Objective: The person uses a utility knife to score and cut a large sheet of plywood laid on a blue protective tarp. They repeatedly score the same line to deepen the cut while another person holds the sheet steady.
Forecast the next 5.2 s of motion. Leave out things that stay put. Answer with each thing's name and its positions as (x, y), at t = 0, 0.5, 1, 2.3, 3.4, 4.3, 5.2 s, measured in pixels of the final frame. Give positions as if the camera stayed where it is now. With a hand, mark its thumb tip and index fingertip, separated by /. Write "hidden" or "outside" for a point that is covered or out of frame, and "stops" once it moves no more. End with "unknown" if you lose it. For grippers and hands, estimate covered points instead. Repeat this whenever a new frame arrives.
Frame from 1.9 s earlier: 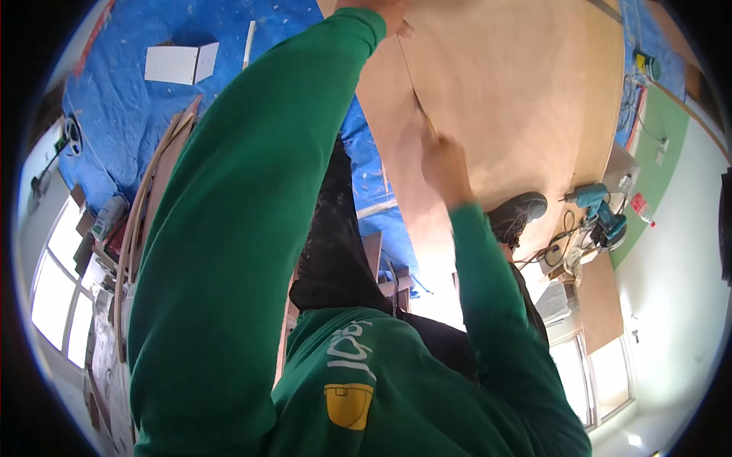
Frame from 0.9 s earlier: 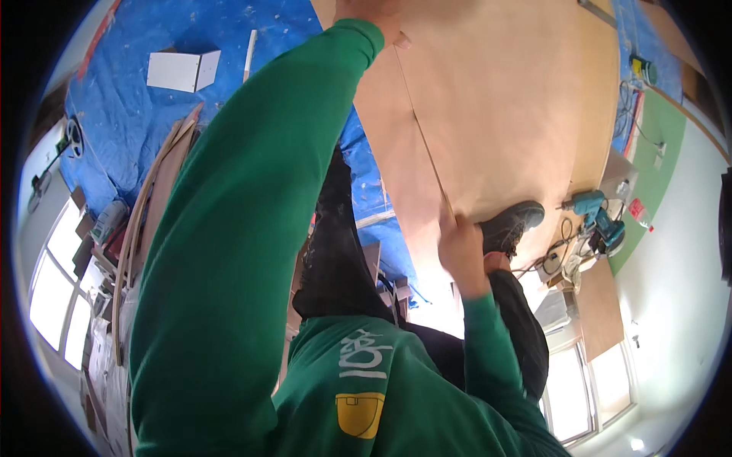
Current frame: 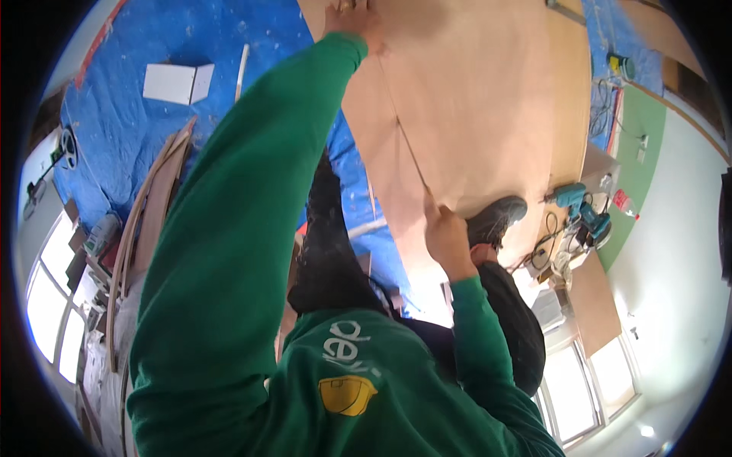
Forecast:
small hand saw with yellow-black handle: (427, 190) (418, 164) (414, 148) (431, 207) (397, 134) (408, 126) (433, 207)
right hand: (429, 215)/(430, 188) (424, 191)/(420, 162) (419, 176)/(417, 152) (435, 227)/(432, 222) (396, 141)/(404, 154) (416, 141)/(418, 162) (438, 244)/(439, 235)

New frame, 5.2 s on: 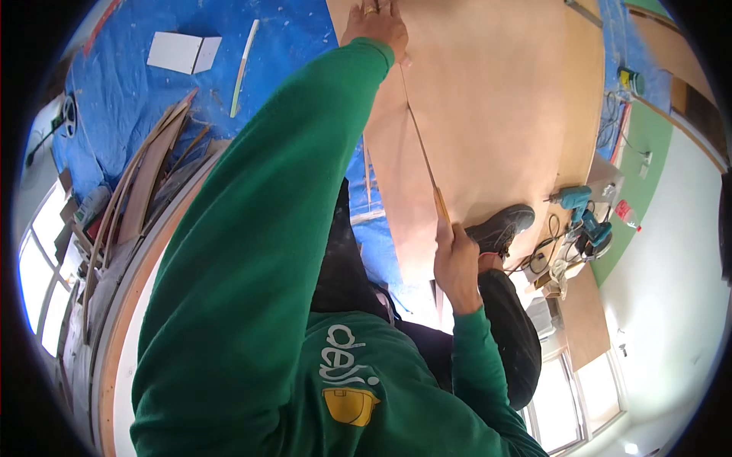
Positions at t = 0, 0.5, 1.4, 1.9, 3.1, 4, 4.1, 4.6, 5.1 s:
small hand saw with yellow-black handle: (436, 189) (412, 105) (432, 174) (426, 152) (443, 206) (419, 173) stops
right hand: (439, 229)/(440, 220) (417, 120)/(421, 135) (435, 197)/(438, 212) (429, 177)/(432, 178) (442, 226)/(444, 231) unknown

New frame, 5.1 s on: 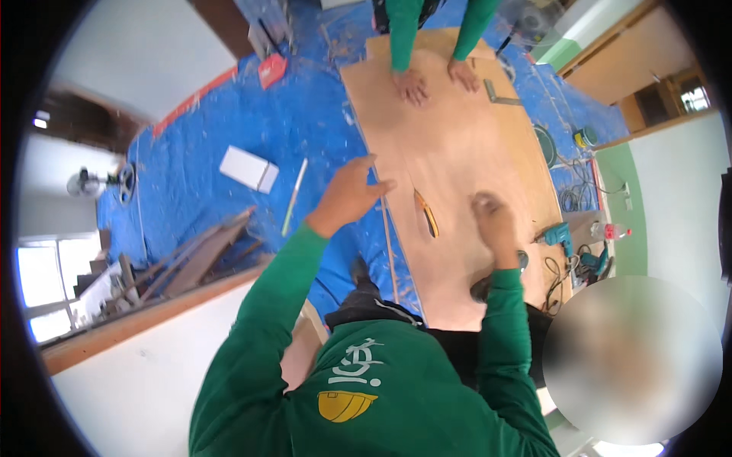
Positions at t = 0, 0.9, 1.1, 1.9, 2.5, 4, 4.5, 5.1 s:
small hand saw with yellow-black handle: (423, 206) (436, 216) (443, 237) (427, 202) (429, 205) (432, 216) (436, 231) (432, 221)
left hand: (388, 182)/(375, 156) (423, 173)/(412, 137) (417, 173)/(405, 138) unknown
right hand: (473, 199)/(480, 199) (438, 236)/(445, 239) (451, 257)/(453, 264) (430, 213)/(435, 225) (430, 214)/(436, 228) (436, 230)/(438, 243) (438, 247)/(444, 258) (435, 239)/(442, 247)

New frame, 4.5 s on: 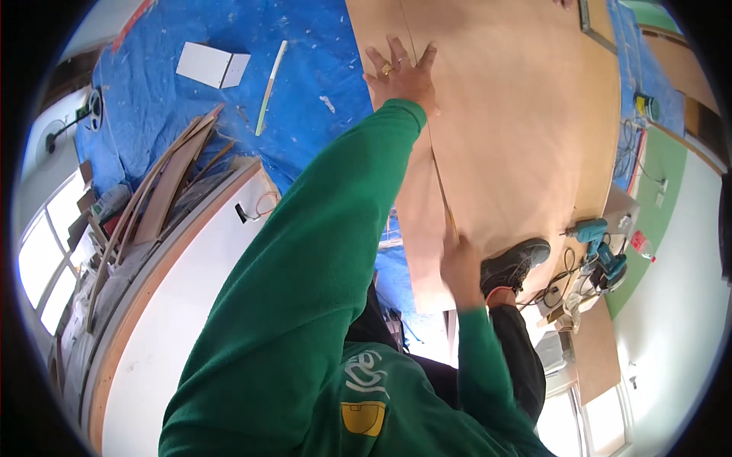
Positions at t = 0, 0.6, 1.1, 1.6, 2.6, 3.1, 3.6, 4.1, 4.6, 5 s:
small hand saw with yellow-black handle: (446, 207) (444, 189) (454, 231) (456, 252) (454, 235) (450, 211) (446, 190) (437, 166) stops
right hand: (444, 226)/(448, 236) (442, 211)/(449, 218) (453, 255)/(455, 262) (456, 270)/(457, 283) (453, 261)/(458, 273) (448, 231)/(453, 242) (447, 204)/(451, 217) (436, 175)/(439, 189) (440, 177)/(441, 194) (436, 173)/(439, 189)

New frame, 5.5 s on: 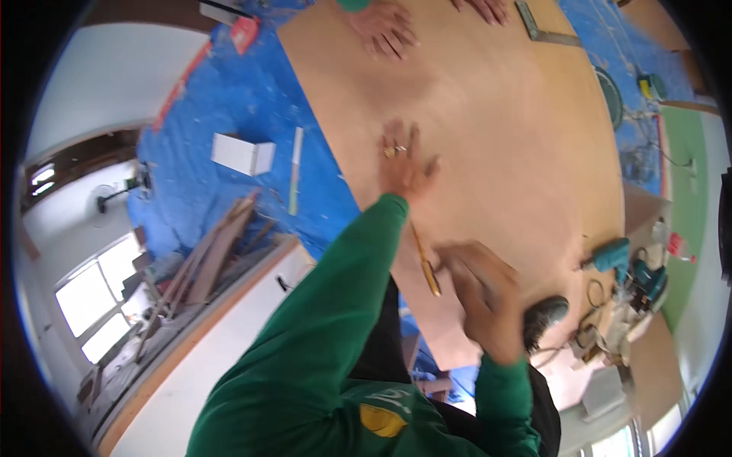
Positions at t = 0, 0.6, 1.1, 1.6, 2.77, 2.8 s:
small hand saw with yellow-black handle: (424, 262) (424, 262) (411, 243) (428, 321) (432, 304) (429, 289)
left hand: (437, 160)/(413, 125) (438, 166)/(415, 128) (436, 180)/(415, 127) (419, 201)/(423, 142) stops
right hand: (456, 269)/(446, 257) (513, 265)/(511, 246) (424, 243)/(435, 248) (460, 336)/(462, 337) (443, 311)/(452, 308) (441, 303)/(452, 301)

